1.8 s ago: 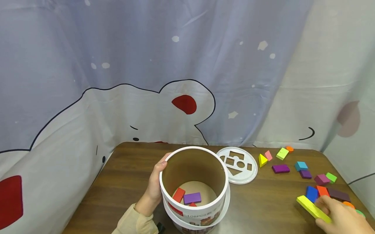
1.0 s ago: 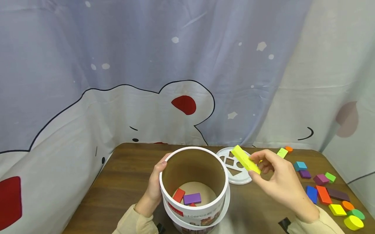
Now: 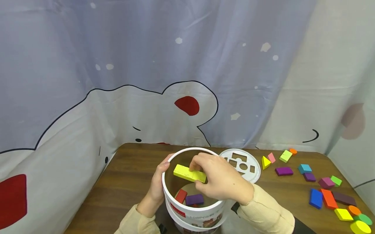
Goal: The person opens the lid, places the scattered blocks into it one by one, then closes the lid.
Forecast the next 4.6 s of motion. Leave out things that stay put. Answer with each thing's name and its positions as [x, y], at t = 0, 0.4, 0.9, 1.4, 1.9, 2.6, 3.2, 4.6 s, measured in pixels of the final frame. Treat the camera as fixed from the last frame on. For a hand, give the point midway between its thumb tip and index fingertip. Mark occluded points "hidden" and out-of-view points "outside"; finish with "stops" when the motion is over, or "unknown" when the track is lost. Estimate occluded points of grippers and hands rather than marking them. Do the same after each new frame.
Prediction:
long yellow rectangular block: [190, 174] [191, 181] [192, 185] [189, 198] stops
yellow triangular block: [265, 162] [265, 162] [265, 162] [265, 162] [265, 162] [266, 165] [266, 166] [217, 162]
right hand: [193, 175] [196, 181] [197, 183] [185, 178] [217, 150] [254, 158] [261, 167] [212, 165]

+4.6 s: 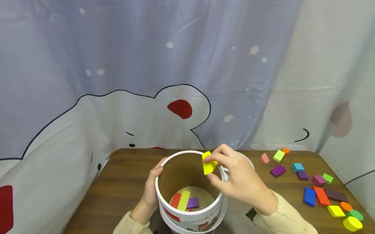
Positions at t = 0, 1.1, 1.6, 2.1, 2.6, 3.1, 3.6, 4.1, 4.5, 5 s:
yellow triangular block: [209, 163] [190, 186] [191, 185] [189, 187] [198, 194] [207, 202] stops
right hand: [205, 167] [187, 191] [190, 188] [184, 187] [177, 177] [195, 163] [244, 164] [280, 183] [294, 191] [300, 193]

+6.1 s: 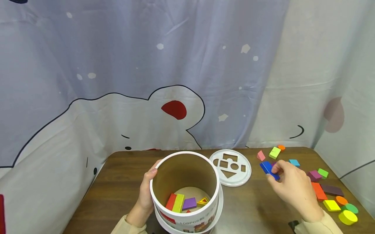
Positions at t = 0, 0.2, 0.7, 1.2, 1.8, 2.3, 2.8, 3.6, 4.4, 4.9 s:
blue rectangular block: [269, 170] [250, 165] [204, 168] [186, 179] [186, 186] [193, 208] stops
right hand: [267, 173] [249, 169] [207, 172] [184, 178] [184, 182] [173, 176] [175, 173] [236, 169] [318, 205] unknown

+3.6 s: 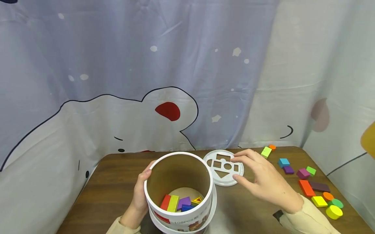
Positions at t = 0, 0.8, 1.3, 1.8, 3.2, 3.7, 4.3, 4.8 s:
yellow cylinder block: [334, 212] hidden hidden hidden [179, 173] [180, 179] [173, 192] [173, 192]
right hand: [229, 168] [307, 201] unknown

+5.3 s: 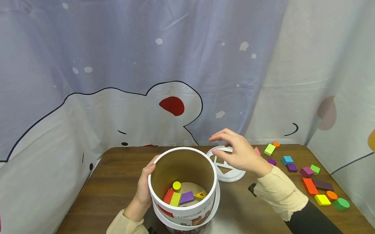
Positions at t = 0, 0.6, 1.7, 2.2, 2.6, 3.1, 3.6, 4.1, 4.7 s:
pink triangular block: [257, 151] hidden [257, 157] [232, 147] [205, 161] [184, 175] hidden hidden [185, 206]
right hand: [209, 146] [241, 145] [251, 158] [228, 147] [200, 161] [181, 175] [174, 179] [173, 176] [204, 150]

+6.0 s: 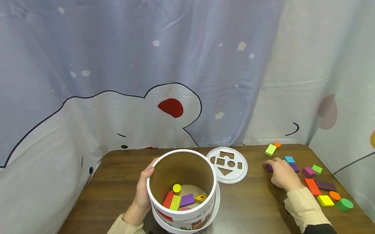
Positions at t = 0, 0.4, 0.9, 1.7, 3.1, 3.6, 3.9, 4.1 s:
purple rectangular block: [271, 168] [272, 171] [261, 166] [211, 164] hidden hidden [195, 204] [195, 204]
right hand: [266, 168] [270, 171] [254, 166] [203, 161] [168, 179] [169, 173] [187, 171] [207, 171]

